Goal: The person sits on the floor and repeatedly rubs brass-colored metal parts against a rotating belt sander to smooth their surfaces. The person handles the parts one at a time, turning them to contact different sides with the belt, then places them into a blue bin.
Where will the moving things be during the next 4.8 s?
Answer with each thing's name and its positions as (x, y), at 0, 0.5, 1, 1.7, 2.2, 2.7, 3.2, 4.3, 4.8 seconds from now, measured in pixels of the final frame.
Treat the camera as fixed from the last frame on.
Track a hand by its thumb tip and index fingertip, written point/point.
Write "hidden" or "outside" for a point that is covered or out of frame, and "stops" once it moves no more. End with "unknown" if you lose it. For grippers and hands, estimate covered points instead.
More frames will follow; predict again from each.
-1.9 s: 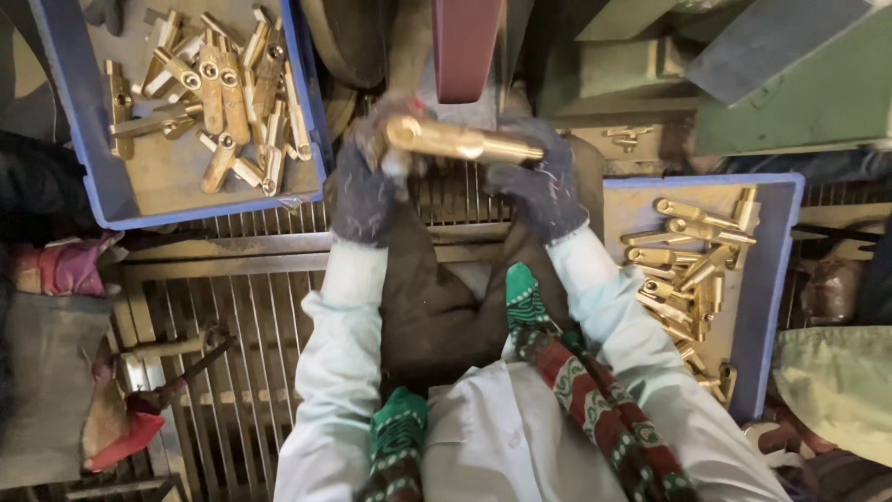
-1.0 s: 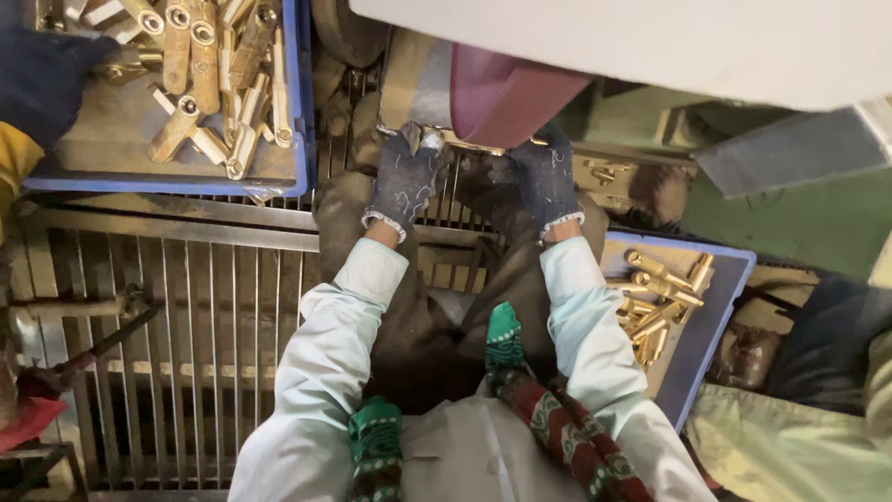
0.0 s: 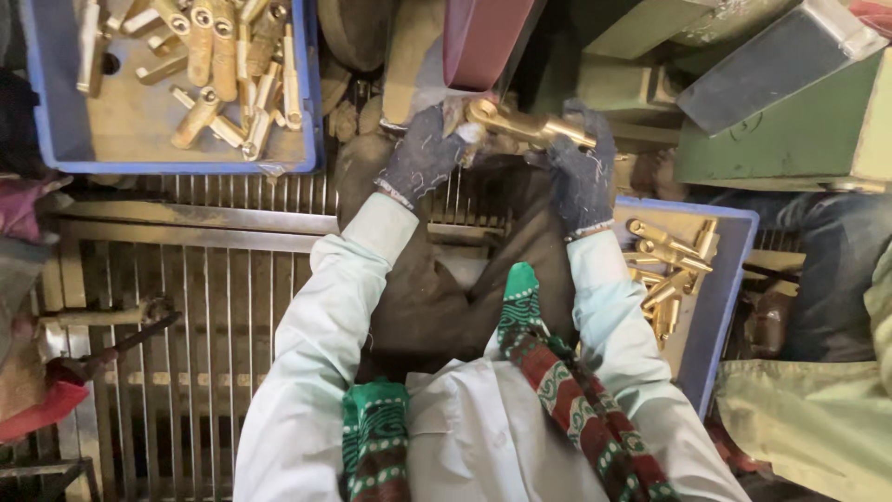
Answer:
brass metal handle part: (530, 125) (495, 132) (488, 129) (491, 140) (462, 139) (462, 179) (476, 203) (467, 183) (262, 96)
left hand: (480, 128)/(485, 106) (454, 119)/(443, 123) (439, 110)/(426, 106) (442, 147)/(441, 114) (460, 113)/(461, 103) (446, 153)/(448, 149) (481, 213)/(483, 169) (449, 133)/(463, 126) (196, 102)/(220, 94)
right hand: (557, 136)/(567, 110) (531, 116)/(541, 101) (517, 105)/(529, 90) (511, 164)/(534, 131) (451, 195)/(455, 153) (459, 178)/(448, 173) (467, 256)/(478, 211) (450, 207)/(450, 184) (588, 288)/(601, 264)

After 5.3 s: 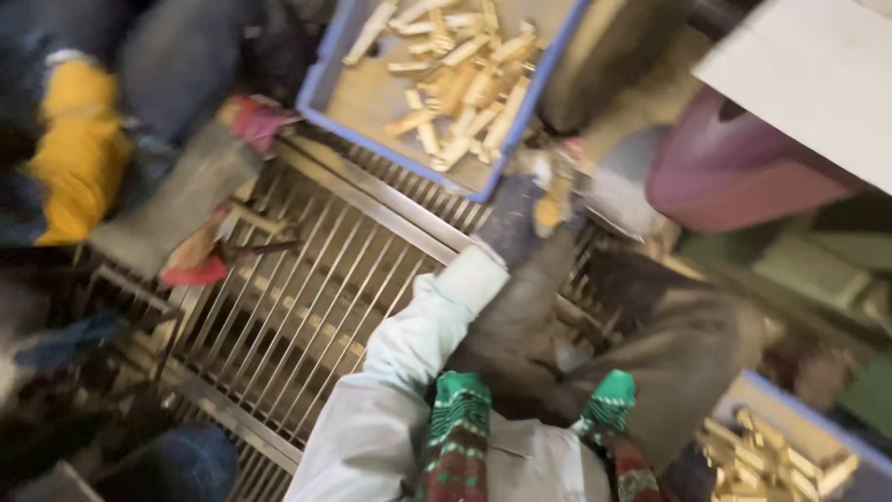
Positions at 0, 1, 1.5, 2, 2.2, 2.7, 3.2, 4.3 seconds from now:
brass metal handle part: (455, 86) (427, 55) stops
brass metal handle part: hidden (624, 279) (667, 214) (653, 219) (668, 217) (670, 217) (673, 181) (717, 244)
left hand: (542, 180)/(560, 161) (594, 250)/(610, 225) (628, 200)/(635, 180) (619, 199)/(623, 205) (634, 192)/(632, 194) (638, 209)/(640, 175) (673, 138)/(663, 129) (669, 231)/(682, 195)
right hand: (636, 395)/(658, 380) (622, 255)/(619, 242) (677, 238)/(670, 230) (671, 237)/(673, 228) (684, 229)/(683, 220) (673, 257)/(696, 230) (669, 215)/(659, 213) (735, 275)/(765, 250)

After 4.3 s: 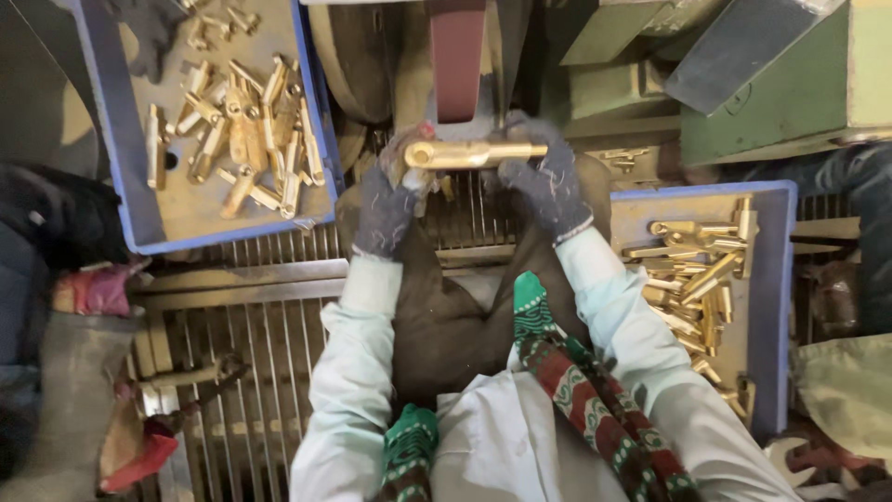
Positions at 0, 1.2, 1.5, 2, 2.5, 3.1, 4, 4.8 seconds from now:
brass metal handle part: (474, 153) (475, 124) (505, 153) (502, 136) (493, 134) (470, 137) (474, 167) (486, 199)
left hand: (423, 170)/(424, 136) (438, 139)/(437, 125) (462, 168)/(461, 135) (469, 139)/(465, 139) (460, 150)/(456, 151) (439, 139)/(442, 142) (467, 145)/(470, 140) (477, 193)/(470, 164)
right hand: (505, 167)/(515, 133) (504, 132)/(515, 108) (534, 166)/(548, 130) (535, 133)/(539, 124) (520, 123)/(527, 113) (499, 125)/(509, 115) (468, 216)/(466, 182) (482, 240)/(472, 204)

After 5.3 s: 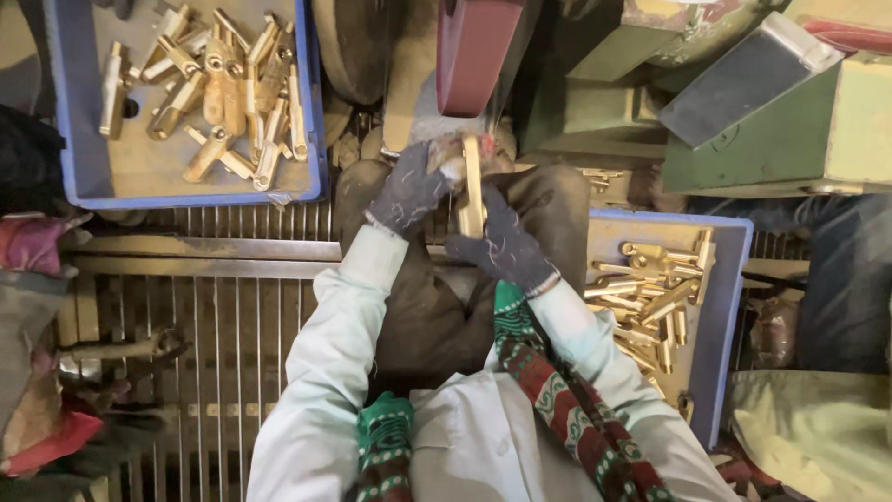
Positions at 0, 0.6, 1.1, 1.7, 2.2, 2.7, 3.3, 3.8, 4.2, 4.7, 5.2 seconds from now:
brass metal handle part: (472, 188) (462, 162) (318, 183) (213, 123) (198, 98) stops
brass metal handle part: hidden hidden hidden hidden hidden (582, 226) (486, 172) (471, 132) (482, 125) (443, 124) (420, 115)
left hand: (469, 164)/(483, 141) (444, 146)/(446, 148) (273, 180)/(288, 171) (233, 144)/(210, 137) (303, 165)/(317, 143) (453, 223)/(466, 196) (446, 190)/(449, 154) (433, 135)/(434, 134) (441, 136)/(441, 128) (415, 96)/(410, 72) (398, 90)/(389, 95)
right hand: (449, 244)/(464, 197) (456, 146)/(446, 158) (556, 247)/(573, 221) (578, 324)/(592, 303) (587, 317)/(589, 304) (559, 253)/(561, 231) (518, 182)/(526, 148) (503, 122)/(509, 116) (511, 136)/(521, 118) (448, 165)/(458, 144) (428, 142)/(433, 144)

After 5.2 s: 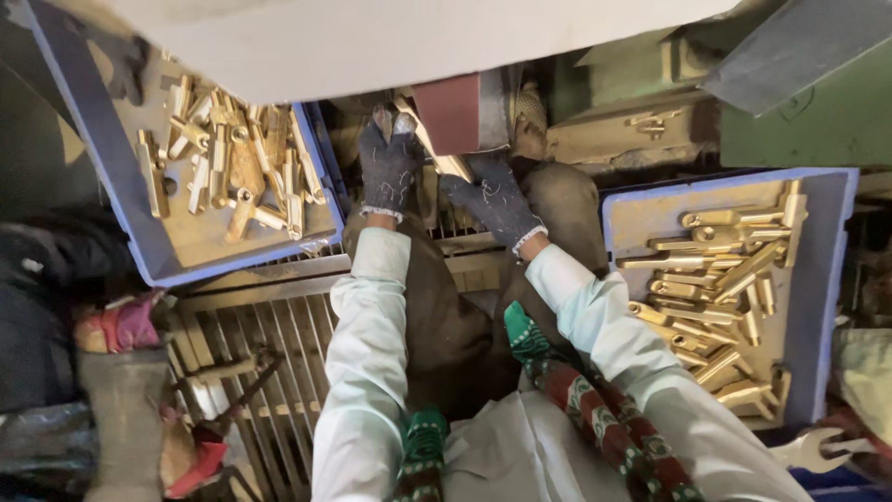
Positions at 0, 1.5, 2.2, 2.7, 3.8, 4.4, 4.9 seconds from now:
brass metal handle part: (435, 146) (488, 162) (512, 195) (558, 176) (522, 156) (525, 232) (523, 241)
left hand: (408, 121)/(401, 123) (452, 173)/(451, 177) (463, 224)/(462, 186) (504, 187)/(508, 168) (474, 171)/(469, 170) (484, 256)/(480, 213) (479, 256)/(479, 205)
right hand: (446, 184)/(453, 179) (522, 153)/(533, 128) (549, 210)/(564, 161) (592, 189)/(599, 157) (554, 158)/(571, 126) (546, 256)/(559, 214) (545, 271)/(553, 229)

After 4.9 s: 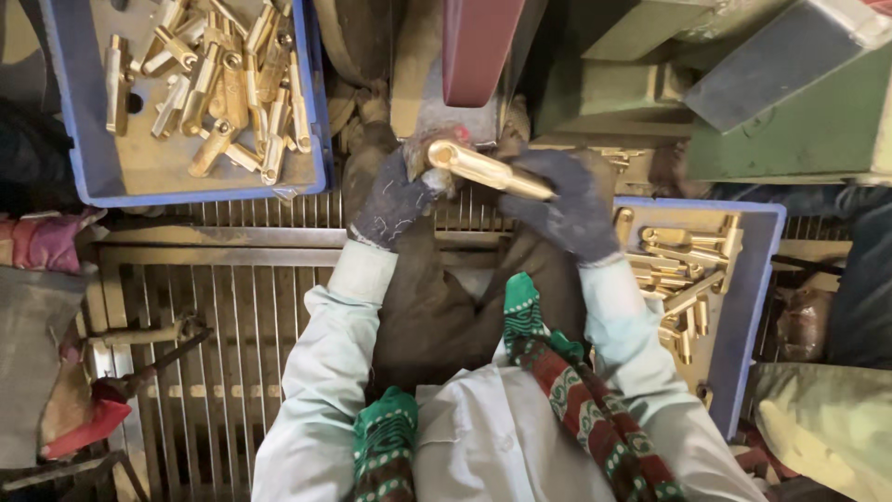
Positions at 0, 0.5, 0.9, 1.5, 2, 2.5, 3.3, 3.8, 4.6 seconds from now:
brass metal handle part: (488, 170) (505, 128) (493, 169) (466, 178) (474, 157) (486, 217) (480, 163) (299, 166) (187, 93)
left hand: (444, 171)/(451, 132) (461, 127)/(460, 125) (468, 165)/(465, 132) (458, 136)/(468, 133) (449, 156)/(456, 134) (479, 203)/(499, 163) (461, 139)/(475, 140) (258, 155)/(272, 132) (461, 199)/(463, 164)
right hand: (505, 205)/(519, 161) (517, 136)/(531, 109) (498, 208)/(506, 158) (455, 210)/(452, 186) (471, 167)/(459, 164) (470, 269)/(465, 226) (471, 184)/(458, 172) (574, 212)/(586, 202) (574, 280)/(585, 243)

